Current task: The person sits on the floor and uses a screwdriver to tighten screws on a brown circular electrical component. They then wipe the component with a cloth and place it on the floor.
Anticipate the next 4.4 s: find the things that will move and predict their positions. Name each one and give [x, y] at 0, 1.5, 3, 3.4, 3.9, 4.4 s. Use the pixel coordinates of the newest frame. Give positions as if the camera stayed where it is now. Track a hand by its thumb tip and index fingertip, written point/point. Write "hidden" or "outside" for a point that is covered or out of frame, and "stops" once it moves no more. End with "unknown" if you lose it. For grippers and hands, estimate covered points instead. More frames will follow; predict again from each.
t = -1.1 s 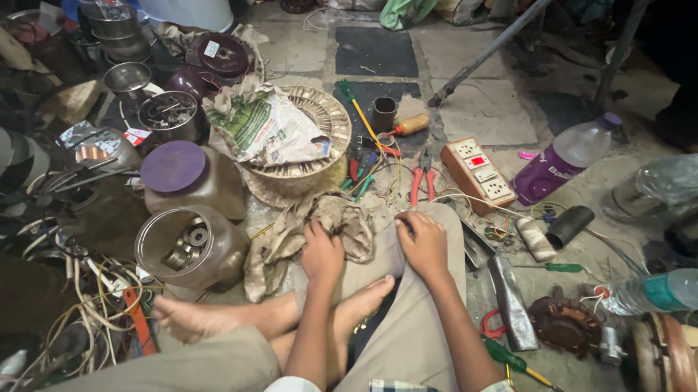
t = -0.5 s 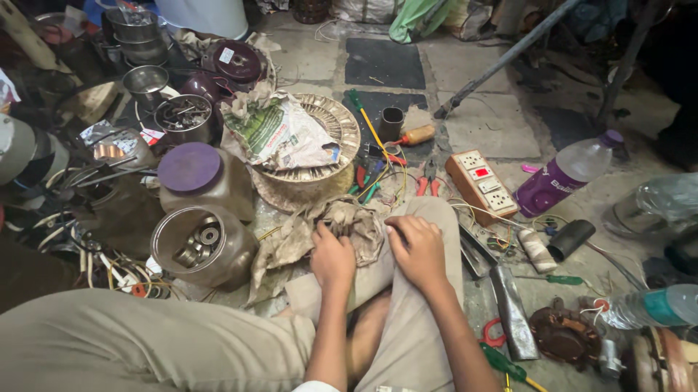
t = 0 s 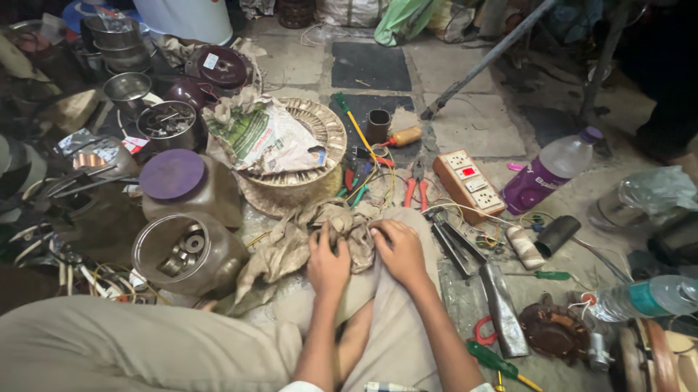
dirty beige cloth rag: [308, 242] [302, 257] [372, 151] stops
left hand: [341, 242]/[324, 224] [298, 248]/[293, 234] [166, 317]/[124, 314] [329, 347]/[316, 334] [285, 321]/[262, 302] [340, 340]/[325, 338]
right hand: [373, 233]/[372, 229] [309, 291]/[319, 247] [379, 282]/[378, 255] [430, 231]/[440, 208] [370, 261]/[379, 233] [351, 277]/[345, 270]

